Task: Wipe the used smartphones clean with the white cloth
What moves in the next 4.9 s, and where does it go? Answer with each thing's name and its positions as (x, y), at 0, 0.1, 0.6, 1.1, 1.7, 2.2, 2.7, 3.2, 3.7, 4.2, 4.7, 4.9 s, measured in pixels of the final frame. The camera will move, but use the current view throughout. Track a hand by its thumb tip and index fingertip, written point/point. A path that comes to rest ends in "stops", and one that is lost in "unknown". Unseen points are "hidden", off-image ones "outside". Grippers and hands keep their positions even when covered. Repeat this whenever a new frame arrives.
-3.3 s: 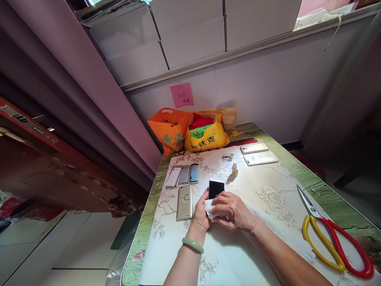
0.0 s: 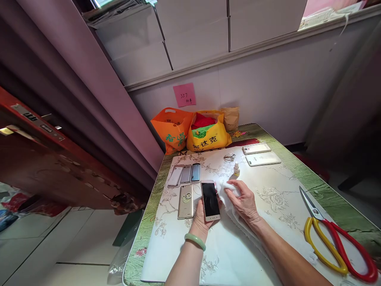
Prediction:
gold smartphone with black screen: (210, 201) (212, 202) (218, 212) (215, 204) (216, 203) (214, 200) (211, 199) (214, 201) stops
white cloth: (230, 205) (233, 204) (232, 208) (236, 207) (218, 217) (216, 187) (210, 210) (217, 184) (206, 201) (216, 196) (214, 190) (217, 185)
left hand: (205, 194)/(211, 191) (207, 191)/(216, 192) (218, 194)/(229, 203) (208, 188)/(222, 194) (211, 190)/(222, 190) (207, 188)/(218, 190) (206, 187)/(219, 188) (205, 188)/(216, 187) unknown
right hand: (228, 190)/(228, 184) (231, 185)/(232, 179) (227, 191)/(223, 185) (234, 185)/(231, 184) (217, 223)/(213, 217) (217, 188)/(214, 184) (211, 213)/(205, 211) (217, 190)/(213, 186) (210, 204)/(204, 200) (221, 200)/(217, 199) (214, 194)/(210, 190) (218, 184)/(215, 180)

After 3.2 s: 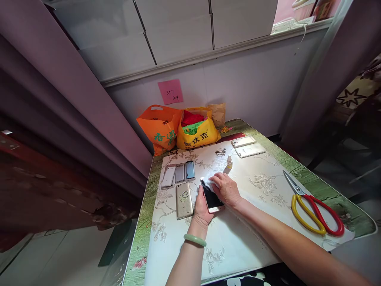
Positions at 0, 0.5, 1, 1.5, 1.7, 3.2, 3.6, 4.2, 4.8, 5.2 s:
white cloth: (213, 179) (205, 196) (214, 189) (212, 184) (214, 179) (214, 208) (212, 177) (209, 191) (210, 197) (213, 194)
right hand: (214, 184)/(210, 181) (209, 198)/(203, 196) (219, 193)/(215, 192) (212, 188)/(207, 185) (215, 178)/(211, 175) (214, 213)/(210, 210) (213, 182)/(209, 178) (212, 192)/(208, 190) (213, 203)/(209, 202) (217, 199)/(213, 196)

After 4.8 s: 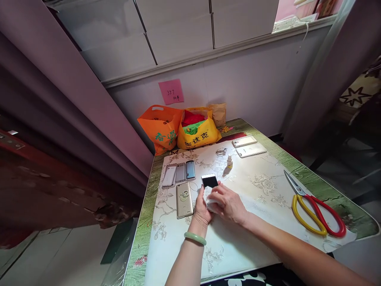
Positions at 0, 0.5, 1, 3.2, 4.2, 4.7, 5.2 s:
white cloth: (210, 197) (213, 193) (209, 178) (261, 214) (237, 199) (234, 201) (263, 215)
right hand: (213, 202)/(209, 201) (218, 199)/(213, 196) (210, 180)/(206, 177) (220, 215)/(216, 217) (210, 176)/(212, 178) (220, 179)/(219, 178) (223, 205)/(222, 204)

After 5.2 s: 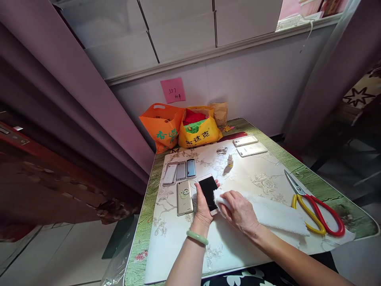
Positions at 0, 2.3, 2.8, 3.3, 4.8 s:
white cloth: (262, 213) (255, 208) (248, 204) (221, 201) (220, 203)
right hand: (222, 203)/(222, 202) (217, 191)/(215, 190) (213, 186)/(210, 183) (221, 201)/(216, 187) (219, 188)/(217, 177)

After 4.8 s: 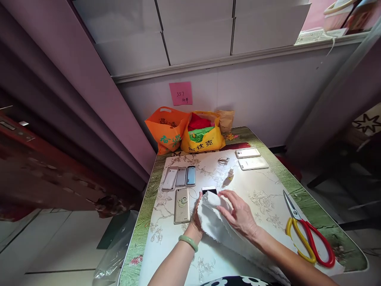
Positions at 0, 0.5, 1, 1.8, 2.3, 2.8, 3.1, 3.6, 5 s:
white cloth: (219, 221) (208, 208) (209, 194) (214, 209) (223, 203) (209, 199) (217, 198) (228, 217) (214, 206)
right hand: (219, 205)/(218, 193) (215, 216)/(207, 204) (219, 198)/(210, 188) (224, 214)/(214, 203) (219, 192)/(213, 184) (217, 203)/(208, 194) (223, 202)/(217, 193) (218, 193)/(212, 184) (221, 209)/(212, 202)

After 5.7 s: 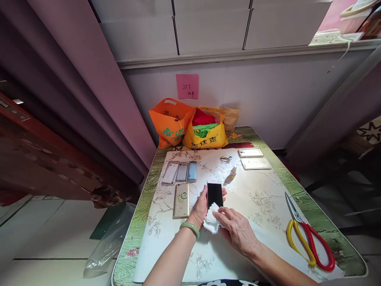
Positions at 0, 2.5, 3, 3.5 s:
gold smartphone with black screen: (215, 199) hidden (204, 203) (204, 203)
white cloth: (214, 219) (207, 217) (216, 198) (214, 196)
right hand: (226, 224)/(214, 215) (216, 221)/(206, 211) (216, 194)/(211, 184) (218, 197)/(211, 187)

